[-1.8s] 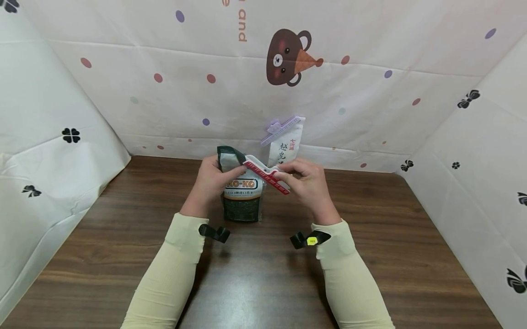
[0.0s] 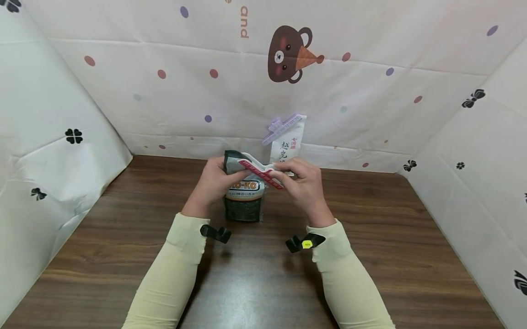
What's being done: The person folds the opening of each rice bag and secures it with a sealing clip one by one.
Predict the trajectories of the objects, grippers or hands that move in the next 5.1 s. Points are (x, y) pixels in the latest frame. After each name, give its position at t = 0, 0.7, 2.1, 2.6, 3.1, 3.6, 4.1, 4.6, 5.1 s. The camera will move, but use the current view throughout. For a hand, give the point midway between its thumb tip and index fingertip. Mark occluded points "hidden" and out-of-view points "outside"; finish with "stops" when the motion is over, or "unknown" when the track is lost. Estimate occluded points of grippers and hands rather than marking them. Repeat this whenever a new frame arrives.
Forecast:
red and white sealing clip: (262, 171) (258, 165) (254, 163) (252, 160) (247, 151) (248, 150) stops
left hand: (253, 169) (253, 165) (255, 169) (253, 165) (245, 154) (242, 151) (238, 169) (233, 175) (233, 176)
right hand: (273, 171) (271, 165) (269, 166) (268, 164) (273, 153) (264, 167) (260, 171) (260, 175) (259, 176)

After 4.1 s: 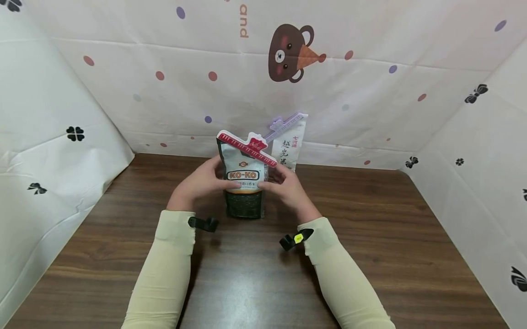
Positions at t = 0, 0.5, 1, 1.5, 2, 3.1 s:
green KO-KO rice bag: (244, 181) (243, 181) (243, 181) (243, 177) (242, 162) (240, 145)
red and white sealing clip: (249, 148) (249, 148) (249, 149) (250, 146) (248, 132) (244, 116)
left hand: (239, 171) (234, 177) (234, 178) (235, 171) (232, 153) (229, 132)
right hand: (261, 173) (261, 176) (260, 177) (259, 172) (256, 154) (253, 135)

